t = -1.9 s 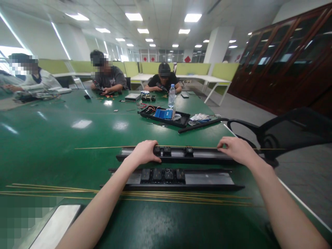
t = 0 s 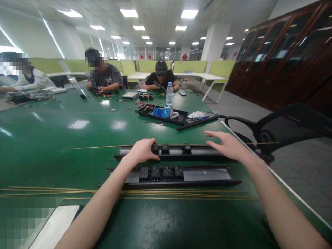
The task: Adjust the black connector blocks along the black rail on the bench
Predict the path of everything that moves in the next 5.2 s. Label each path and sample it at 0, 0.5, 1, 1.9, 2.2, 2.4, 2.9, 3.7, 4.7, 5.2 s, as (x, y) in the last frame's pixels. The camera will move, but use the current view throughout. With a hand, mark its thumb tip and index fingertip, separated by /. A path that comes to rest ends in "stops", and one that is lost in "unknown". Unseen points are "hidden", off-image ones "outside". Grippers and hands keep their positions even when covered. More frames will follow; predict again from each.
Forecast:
right hand: (208, 142)/(204, 134) (194, 145)/(191, 146) (193, 145)/(189, 146) (193, 145)/(189, 146) (192, 146)/(189, 146) (192, 146)/(189, 146) (193, 146)/(190, 146) (193, 145)/(194, 147) (205, 145)/(207, 146) (215, 145)/(216, 146)

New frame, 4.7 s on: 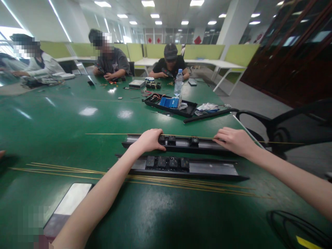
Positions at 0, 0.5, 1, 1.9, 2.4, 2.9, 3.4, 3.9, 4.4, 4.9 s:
right hand: (215, 139)/(217, 140) (226, 140)/(226, 141) (237, 140)/(238, 140) unknown

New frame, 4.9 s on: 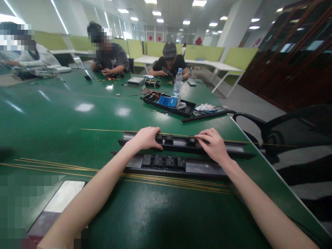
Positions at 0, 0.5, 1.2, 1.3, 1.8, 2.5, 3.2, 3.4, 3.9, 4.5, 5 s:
right hand: (199, 138)/(194, 138) (199, 138)/(195, 139) (200, 138)/(198, 139) (201, 138)/(198, 139) (205, 139)/(202, 140) (210, 140)/(207, 140) (217, 141)/(215, 141) (219, 141)/(216, 142) (225, 142)/(223, 142) (232, 142)/(231, 142) (236, 143)/(236, 142)

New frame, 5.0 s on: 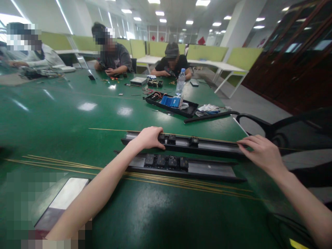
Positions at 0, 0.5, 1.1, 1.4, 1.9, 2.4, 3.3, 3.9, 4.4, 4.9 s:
right hand: (239, 144)/(239, 143) (248, 145)/(247, 145) (252, 146)/(252, 145) (252, 146)/(252, 145) (250, 144)/(248, 141) (207, 141)/(202, 138) (205, 140)/(198, 138) stops

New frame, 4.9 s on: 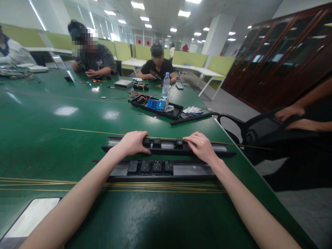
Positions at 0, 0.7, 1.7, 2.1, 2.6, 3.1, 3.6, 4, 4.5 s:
right hand: (188, 141)/(183, 140) (189, 141)/(187, 141) (193, 141)/(190, 141) (195, 141)/(193, 142) (202, 141)/(200, 143) (213, 142)/(213, 143) (223, 143)/(224, 143) (229, 144)/(229, 144) (231, 144)/(231, 144)

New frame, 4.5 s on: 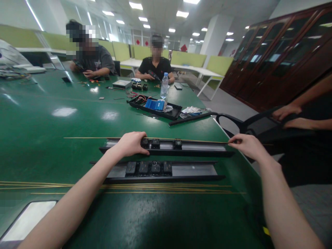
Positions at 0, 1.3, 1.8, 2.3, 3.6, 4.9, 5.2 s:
right hand: (230, 144)/(230, 144) (187, 141)/(181, 141) (186, 141)/(180, 140) (186, 141)/(179, 140) (187, 141)/(182, 141) (193, 141)/(190, 141) (197, 141)/(195, 141)

